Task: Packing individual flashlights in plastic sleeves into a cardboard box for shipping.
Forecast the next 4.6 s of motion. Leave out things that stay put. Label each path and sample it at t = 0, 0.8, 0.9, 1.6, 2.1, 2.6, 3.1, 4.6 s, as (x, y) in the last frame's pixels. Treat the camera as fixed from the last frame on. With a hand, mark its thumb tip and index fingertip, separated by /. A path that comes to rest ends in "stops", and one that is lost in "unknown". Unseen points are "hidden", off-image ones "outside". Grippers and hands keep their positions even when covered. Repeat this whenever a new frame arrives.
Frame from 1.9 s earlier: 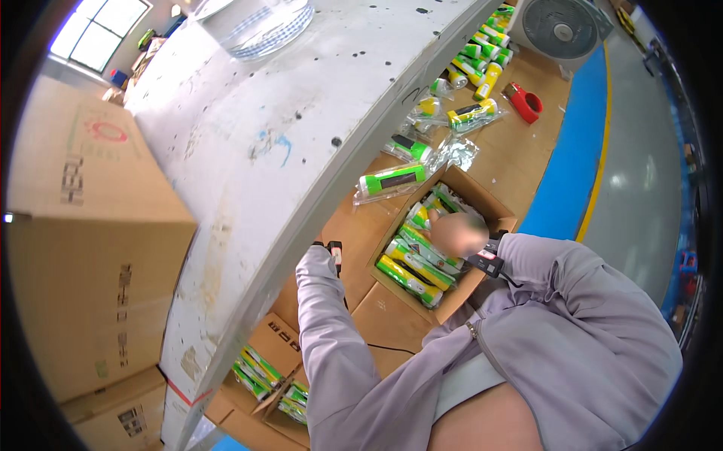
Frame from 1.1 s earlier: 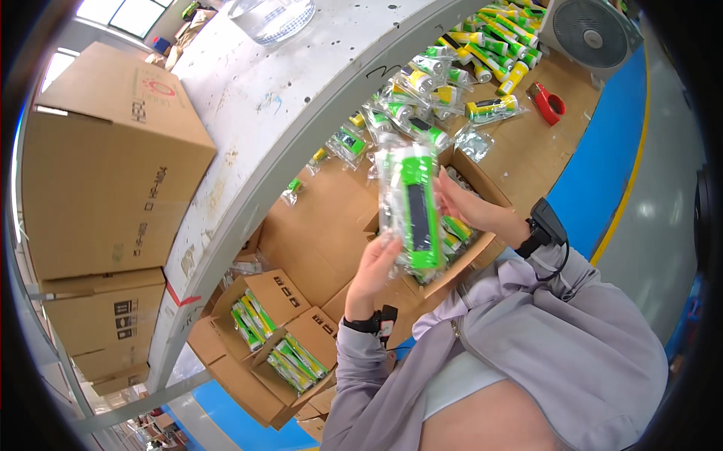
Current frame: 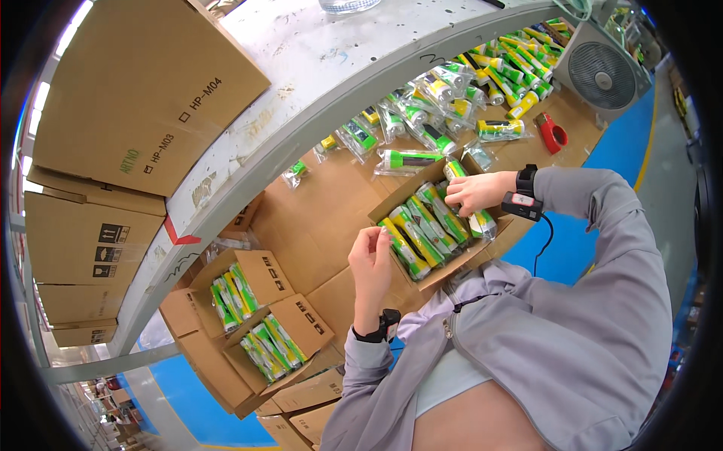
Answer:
green flashlight in plastic sleeve: (469, 198) (458, 201) (458, 201) (451, 202) hidden hidden hidden hidden
left hand: (384, 232)/(387, 232) (457, 225)/(442, 227) (458, 226)/(442, 228) (458, 242)/(442, 239) (379, 223)/(364, 215) (390, 210)/(394, 204) (394, 212)/(397, 206) (447, 244)/(438, 196)
right hand: (472, 211)/(471, 211) (455, 214)/(467, 204) (456, 213)/(466, 201) (445, 208)/(457, 203) (423, 231)/(412, 223) (428, 240)/(417, 239) (427, 277)/(417, 275) (460, 254)/(463, 237)

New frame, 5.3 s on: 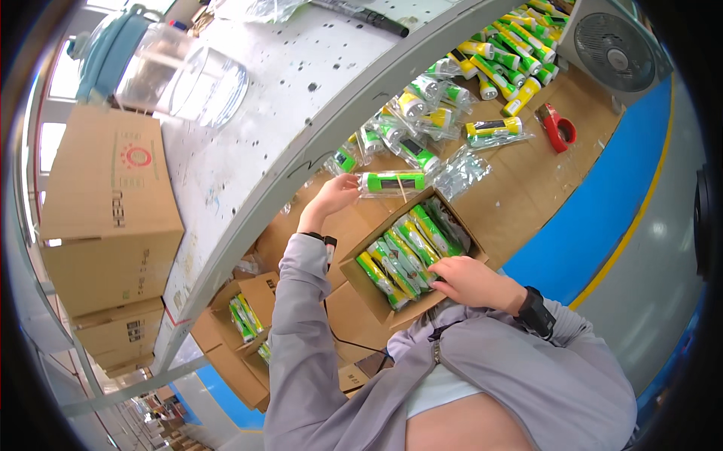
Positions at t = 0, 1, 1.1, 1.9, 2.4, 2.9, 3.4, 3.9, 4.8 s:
green flashlight in plastic sleeve: (392, 183) (347, 230) (374, 263) (407, 284) (405, 290) (392, 292) (401, 294) (391, 301) (382, 305)
left hand: (360, 197)/(363, 185) (367, 242)/(351, 215) (393, 277)/(385, 242) (411, 298)/(404, 273) (417, 299)/(395, 273) (394, 291)/(372, 270) (410, 303)/(393, 277) (394, 296)/(386, 272) (410, 320)/(397, 287)
right hand: (436, 286)/(438, 275) (443, 265)/(440, 250) (434, 262)/(422, 245) (460, 257)/(438, 236) (444, 270)/(425, 252) (436, 278)/(415, 257) (423, 360)/(455, 368) (419, 290)/(415, 256) (412, 321)/(407, 312)

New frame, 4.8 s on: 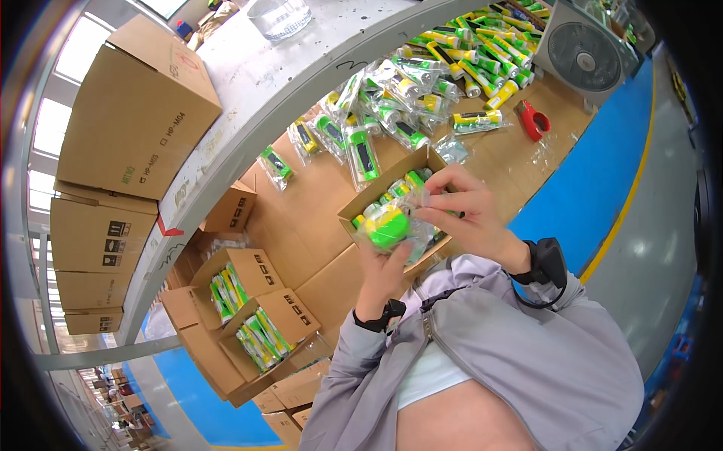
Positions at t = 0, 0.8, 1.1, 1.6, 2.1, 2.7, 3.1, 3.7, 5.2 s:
green flashlight in plastic sleeve: (390, 227) (381, 222) (396, 221) (451, 191) (441, 189) (431, 221) (428, 232) (438, 179) hidden
left hand: (417, 249)/(402, 217) (382, 207)/(367, 195) (392, 207)/(389, 207) (409, 203)/(420, 205) (411, 225)/(421, 219) (440, 232)/(428, 193) (449, 247)/(438, 219) (446, 267)/(445, 249) (453, 204)/(414, 167)
right hand: (427, 217)/(422, 206) (407, 225)/(400, 189) (407, 249)/(419, 207) (451, 205)/(461, 197) (450, 197)/(451, 187) (430, 200)/(446, 229) (448, 244)/(426, 207) (441, 189)/(439, 169) (482, 194)/(477, 189)

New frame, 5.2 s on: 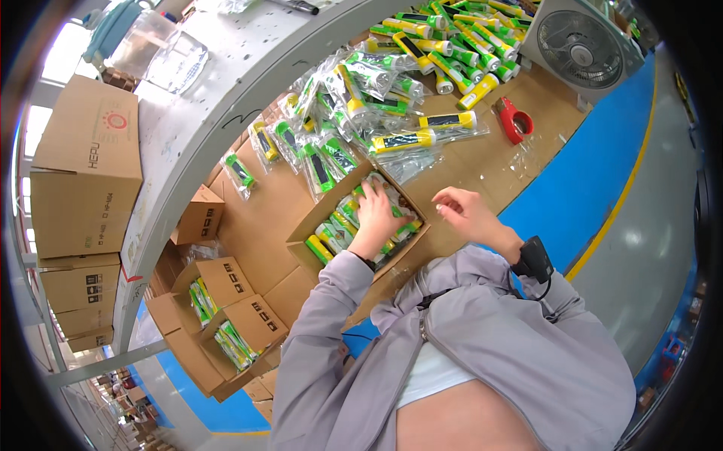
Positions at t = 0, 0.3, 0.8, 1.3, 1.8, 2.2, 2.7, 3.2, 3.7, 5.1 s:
open cardboard box of flashlights: (358, 225) (358, 226) (354, 233) (362, 235) (316, 243) (258, 227) (261, 227) (246, 226) (245, 225) hidden
right hand: (437, 215)/(433, 207) (461, 209)/(458, 204) (426, 216)/(414, 200) (425, 238)/(415, 198) (364, 257)/(364, 220) (284, 244)/(303, 208) (274, 216)/(285, 205) (277, 212)/(280, 209) (250, 209)/(254, 205) (231, 204)/(236, 201)

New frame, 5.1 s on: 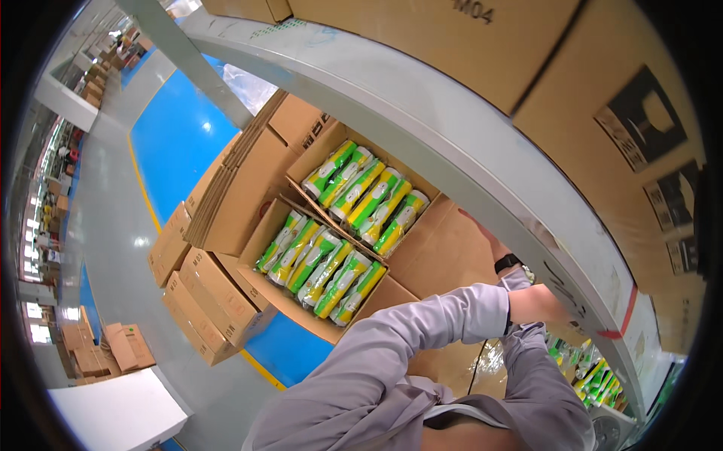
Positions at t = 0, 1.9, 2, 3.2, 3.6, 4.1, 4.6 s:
open cardboard box of flashlights: hidden (407, 131) (408, 138) (402, 110) (387, 108) (387, 143) (387, 128)
left hand: (566, 323)/(577, 316) (377, 78)/(370, 72) (380, 79)/(372, 72) (347, 93)/(335, 88) (381, 66)/(373, 55) (380, 78)/(377, 72) (379, 62)/(375, 55)
right hand: (494, 201)/(486, 192) (455, 421)/(455, 413) (455, 421)/(455, 413) (461, 387)/(461, 379) (454, 403)/(453, 396) (458, 401)/(455, 397) (462, 368)/(462, 362)

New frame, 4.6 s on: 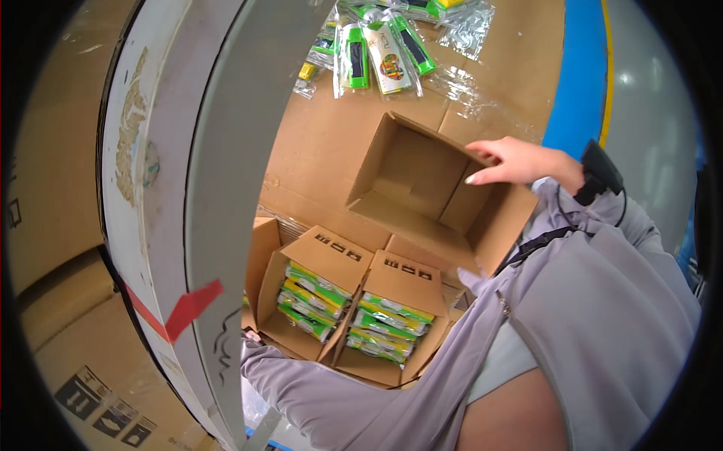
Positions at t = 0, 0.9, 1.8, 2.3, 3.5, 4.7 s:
open brown cardboard box: (438, 192) (420, 220) (485, 152) (553, 79) (545, 57) (545, 57)
sleeved flashlight with white printed label: (386, 59) (385, 64) outside (578, 80) (520, 109) (557, 78)
green flashlight in plastic sleeve: (412, 45) (412, 45) (412, 45) (412, 45) (412, 45) (588, 40)
left hand: (208, 297)/(204, 301) (444, 264)/(416, 276) (481, 225)/(452, 225) (539, 127)/(503, 111) (430, 67)/(393, 77) (517, 40)/(487, 17)
right hand: (474, 176)/(473, 151) (373, 81)/(386, 66) outside (577, 97)/(562, 80) (529, 117)/(526, 111) (593, 52)/(578, 34)

